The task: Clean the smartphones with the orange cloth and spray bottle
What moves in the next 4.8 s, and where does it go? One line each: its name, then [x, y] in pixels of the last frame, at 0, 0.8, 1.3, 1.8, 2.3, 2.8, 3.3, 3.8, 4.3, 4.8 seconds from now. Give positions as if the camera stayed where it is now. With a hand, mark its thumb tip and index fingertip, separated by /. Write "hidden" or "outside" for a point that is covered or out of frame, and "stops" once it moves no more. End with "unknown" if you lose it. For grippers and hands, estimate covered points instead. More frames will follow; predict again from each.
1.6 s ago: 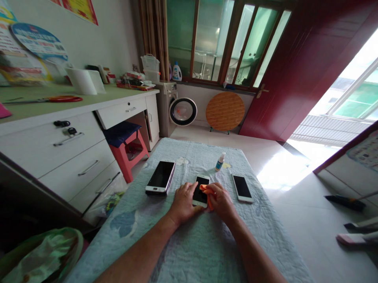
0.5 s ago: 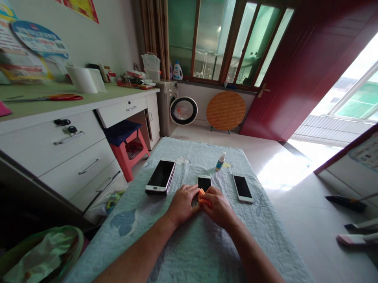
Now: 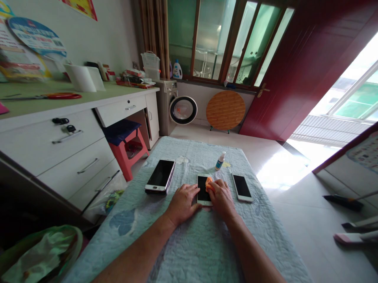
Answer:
orange cloth: [209, 184] [201, 198] [200, 198] [211, 200] [210, 187] [202, 196] [208, 174] [200, 173] [207, 174] [202, 188]
right hand: [210, 188]/[207, 189] [206, 204]/[199, 207] [206, 206]/[201, 209] [217, 203]/[213, 207] [211, 193]/[207, 187] [203, 204]/[201, 208] [209, 178]/[206, 179] [202, 179]/[198, 175] [206, 177]/[204, 178] [206, 193]/[202, 197]

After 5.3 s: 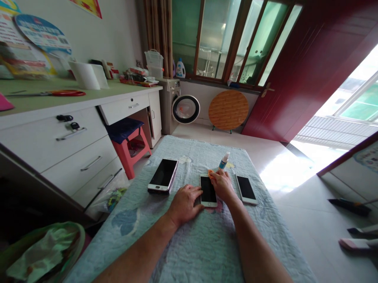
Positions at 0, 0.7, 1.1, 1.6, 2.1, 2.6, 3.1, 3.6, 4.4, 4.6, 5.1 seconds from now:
orange cloth: [211, 174] [200, 173] [198, 178] [200, 200] [205, 187] [207, 180] [210, 191] [208, 180] [212, 190] [212, 182] [214, 181]
left hand: [205, 206]/[206, 194] [215, 208]/[209, 197] [214, 206]/[208, 198] [208, 203]/[201, 190] [206, 204]/[201, 181] [211, 206]/[206, 192] [208, 205]/[206, 193] [206, 205]/[204, 186] [206, 206]/[206, 193] [210, 208]/[207, 193] [212, 206]/[204, 185]
right hand: [212, 177]/[208, 176] [203, 178]/[197, 174] [203, 181]/[197, 181] [208, 203]/[201, 209] [209, 188]/[200, 188] [209, 185]/[207, 189] [215, 196]/[212, 203] [208, 185]/[205, 184] [216, 194]/[210, 197] [215, 187]/[209, 187] [215, 184]/[212, 186]

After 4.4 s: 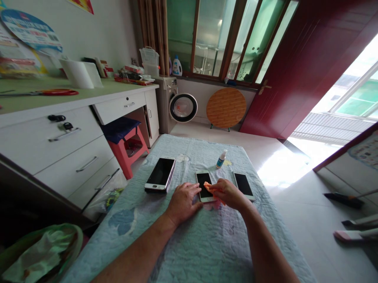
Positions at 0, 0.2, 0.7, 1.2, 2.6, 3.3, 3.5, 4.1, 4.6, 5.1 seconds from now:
orange cloth: [209, 188] [209, 180] [211, 179] [216, 198] [216, 195] [219, 202] [220, 204] [214, 202] [211, 184] [218, 206]
left hand: [204, 203]/[203, 190] [207, 206]/[204, 191] [209, 204]/[201, 183] [209, 205]/[200, 185] [211, 206]/[201, 186] [209, 204]/[201, 186] [208, 204]/[202, 186] [209, 202]/[202, 187] [207, 204]/[201, 186] [201, 204]/[200, 185]
right hand: [214, 192]/[208, 194] [212, 185]/[207, 184] [213, 182]/[210, 184] [216, 194]/[215, 203] [214, 190]/[213, 196] [217, 199]/[215, 204] [218, 200]/[217, 206] [210, 197]/[208, 201] [212, 188]/[209, 188] [218, 204]/[213, 200]

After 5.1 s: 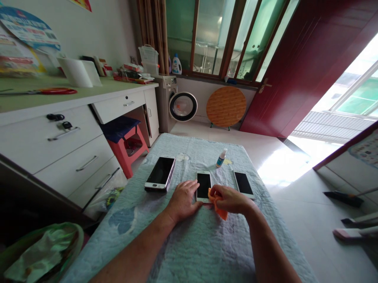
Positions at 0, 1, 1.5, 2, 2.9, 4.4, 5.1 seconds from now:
orange cloth: [218, 204] [203, 205] [202, 195] [204, 193] [205, 196] [204, 175] [205, 172]
left hand: [201, 203]/[200, 184] [195, 193]/[200, 185] [199, 195]/[201, 185] [199, 195]/[201, 185] [199, 196]/[202, 185] [208, 202]/[208, 205] [207, 202]/[211, 196]
right hand: [218, 203]/[213, 199] [202, 200]/[199, 199] [205, 199]/[204, 197] [207, 200]/[206, 197] [208, 204]/[207, 197] [210, 186]/[203, 177] [211, 179]/[205, 172]

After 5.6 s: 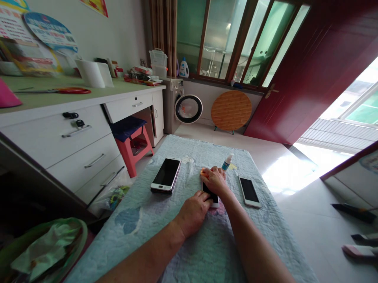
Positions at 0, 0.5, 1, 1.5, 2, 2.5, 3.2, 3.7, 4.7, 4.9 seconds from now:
orange cloth: [204, 173] [213, 175] [203, 172] [203, 171] [203, 171] [202, 175] [200, 180] [197, 195] stops
left hand: [210, 205]/[216, 204] [214, 207]/[214, 207] [215, 208]/[216, 204] [210, 205]/[214, 205] [213, 206]/[216, 205] [211, 206]/[213, 205] [213, 214]/[216, 208] [211, 215]/[216, 209] [210, 218]/[216, 212] [210, 218]/[216, 211]
right hand: [202, 176]/[202, 172] [212, 171]/[213, 175] [203, 172]/[202, 173] [214, 171]/[214, 175] [203, 171]/[202, 172] [214, 170]/[214, 174] [202, 181]/[199, 185] [197, 196]/[197, 197] stops

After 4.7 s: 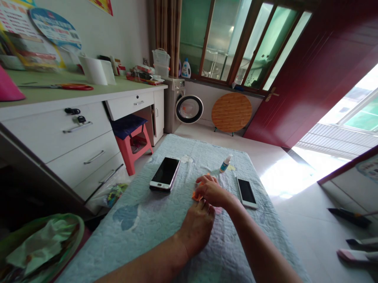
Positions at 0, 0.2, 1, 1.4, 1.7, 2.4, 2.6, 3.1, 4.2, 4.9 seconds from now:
orange cloth: [197, 194] [197, 196] [197, 190] [197, 191] [201, 175] [210, 185] [210, 196] [216, 182] [222, 208] [217, 201]
white smartphone with pink back: [206, 198] [205, 198] [206, 195] [207, 195] [208, 192] [208, 191] [209, 190] [209, 192] [209, 192] [207, 186]
left hand: [207, 217]/[213, 212] [207, 217]/[213, 211] [208, 217]/[213, 212] [208, 217]/[213, 212] [208, 215]/[214, 211] [210, 213]/[214, 211] [213, 210]/[215, 206] [204, 205]/[209, 205] [214, 211]/[206, 194] [209, 200]/[205, 198]
right hand: [197, 196]/[194, 199] [197, 197]/[194, 198] [198, 190]/[195, 192] [197, 188]/[195, 190] [202, 174]/[199, 175] [210, 189]/[206, 193] [212, 201]/[209, 208] [216, 186]/[213, 181] [220, 203]/[216, 198] [221, 198]/[214, 188]

